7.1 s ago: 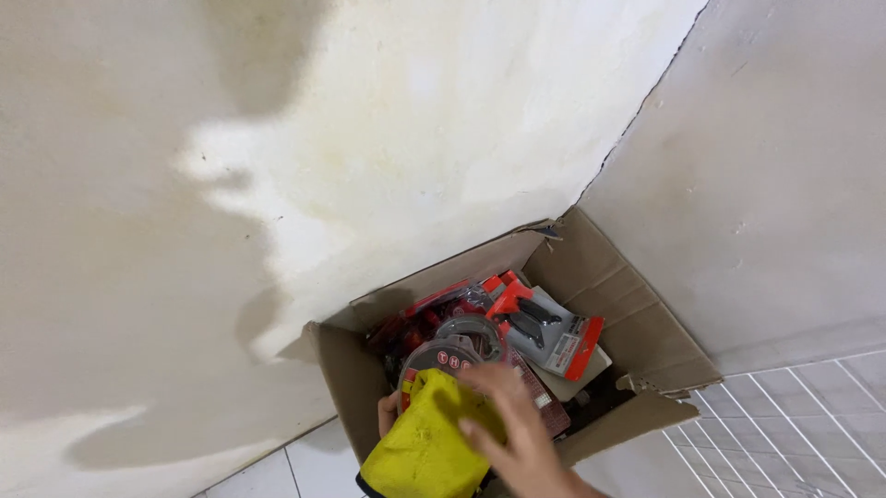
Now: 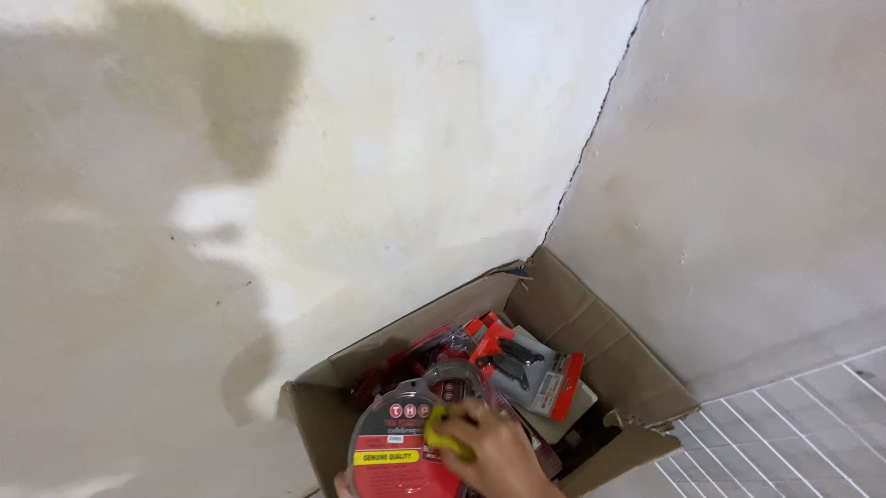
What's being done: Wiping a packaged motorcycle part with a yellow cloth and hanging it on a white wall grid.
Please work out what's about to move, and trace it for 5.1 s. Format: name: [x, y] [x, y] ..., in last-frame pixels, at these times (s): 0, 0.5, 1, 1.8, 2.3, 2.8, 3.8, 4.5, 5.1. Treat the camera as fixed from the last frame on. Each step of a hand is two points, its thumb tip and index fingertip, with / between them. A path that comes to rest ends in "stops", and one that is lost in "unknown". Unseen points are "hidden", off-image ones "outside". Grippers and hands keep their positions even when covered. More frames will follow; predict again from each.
yellow cloth with black trim: [446, 432] [415, 427] [418, 474] [519, 433] [495, 441] [491, 436] [443, 453] [440, 494] [447, 455]
round THP brake shoe package: hidden hidden [412, 439] [437, 464] [454, 479] [452, 473] [463, 448] [458, 448] [453, 493]
right hand: [445, 452]/[442, 428] [404, 454]/[406, 440] [415, 484]/[418, 472] [546, 400]/[537, 389] [493, 421]/[486, 404] [475, 425]/[473, 425] [410, 485]/[424, 477] [447, 478]/[455, 459] [428, 429]/[448, 427]

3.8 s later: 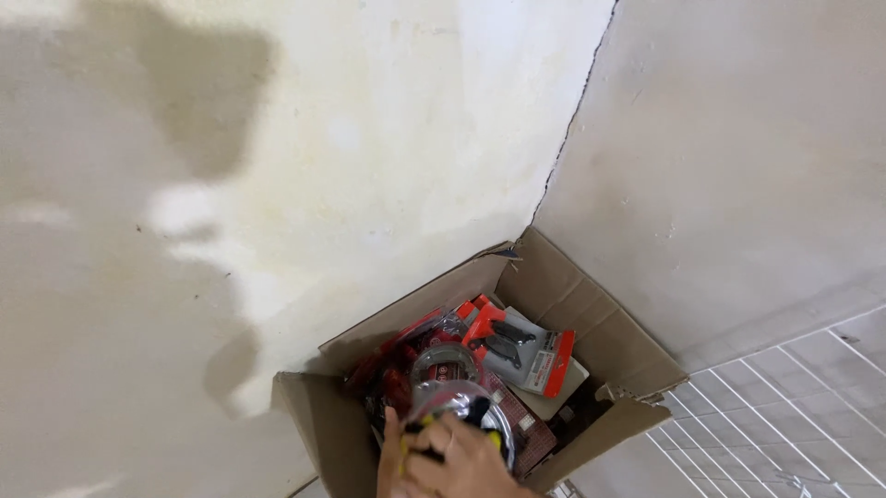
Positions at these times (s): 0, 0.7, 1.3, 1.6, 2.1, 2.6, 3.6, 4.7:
yellow cloth with black trim: [440, 440] [439, 480] [444, 443] [475, 419] [468, 438] [491, 430] [469, 422] [434, 459]
round THP brake shoe package: [460, 432] [455, 433] [451, 475] [453, 458] [407, 410] [432, 427] [425, 447] [364, 403]
left hand: [389, 414]/[434, 411] [381, 416]/[417, 408] [406, 433]/[419, 423] [397, 423]/[434, 422] [335, 440]/[367, 405] [339, 433]/[382, 417] [404, 459]/[393, 380] [339, 435]/[289, 414]
right hand: [409, 473]/[422, 464] [445, 464]/[452, 445] [424, 418]/[444, 415] [455, 383]/[464, 399] [463, 417]/[478, 404] [476, 402]/[486, 381] [441, 407]/[439, 403] [427, 464]/[418, 446]

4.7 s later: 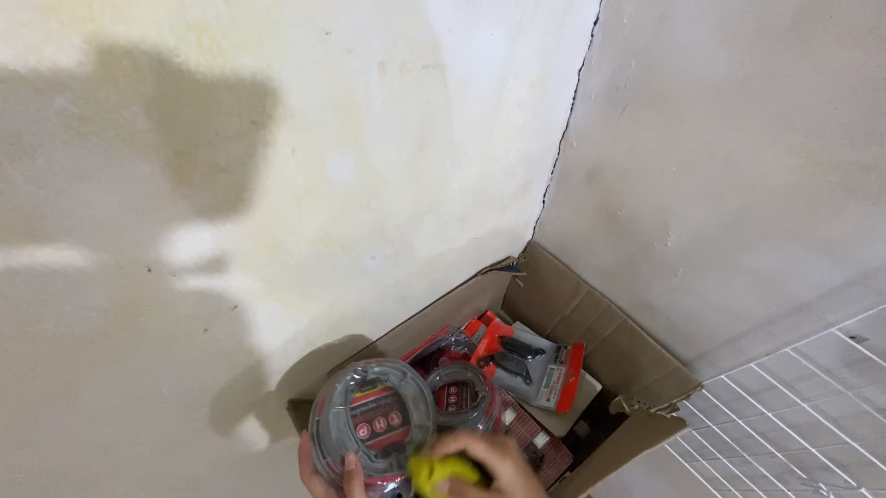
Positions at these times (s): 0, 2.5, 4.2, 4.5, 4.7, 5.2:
round THP brake shoe package: [374, 422] hidden outside hidden hidden hidden

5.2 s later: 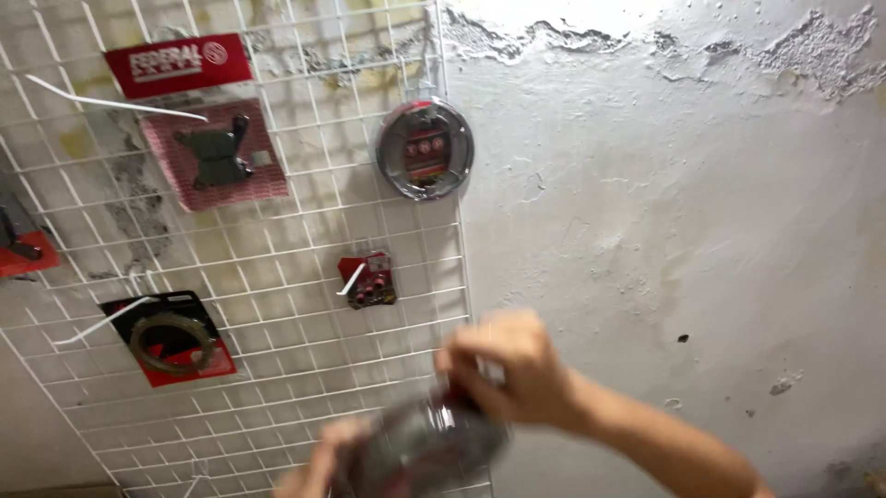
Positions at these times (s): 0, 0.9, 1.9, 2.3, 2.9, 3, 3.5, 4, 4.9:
round THP brake shoe package: [418, 445] [433, 135] [440, 130] [439, 129] [420, 165] hidden hidden hidden hidden
left hand: outside/[354, 453] [403, 155]/[361, 129] [401, 145]/[371, 96] [391, 148]/[356, 110] [130, 467]/[103, 456] outside outside outside outside
right hand: [444, 366]/[455, 372] [429, 4]/[432, 33] [448, 132]/[463, 74] [451, 131]/[488, 73] [145, 390]/[119, 390] [67, 496]/outside [110, 480]/[107, 484] [163, 490]/[185, 456] outside

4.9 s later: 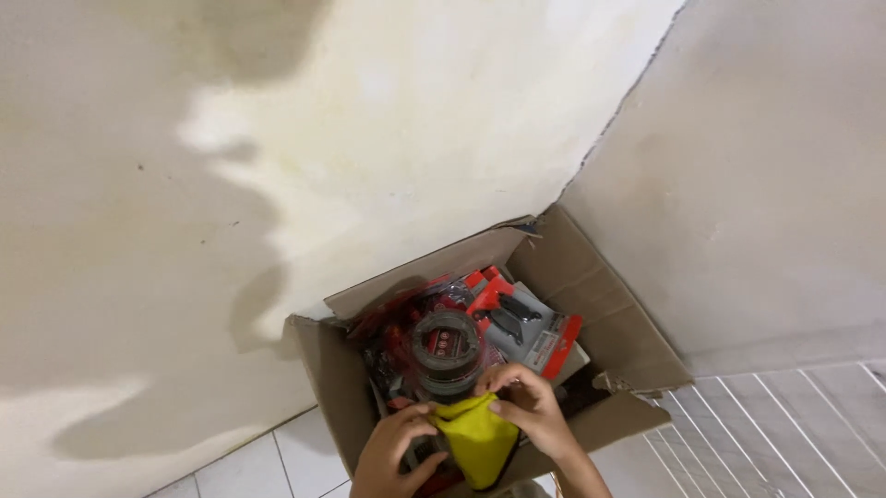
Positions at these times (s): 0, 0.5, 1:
yellow cloth with black trim: [475, 436] [449, 422] [411, 440]
left hand: [441, 452]/[427, 420] [433, 460]/[411, 446] [384, 431]/[364, 431]
right hand: [488, 409]/[490, 392] [481, 405]/[490, 399] [470, 448]/[438, 407]

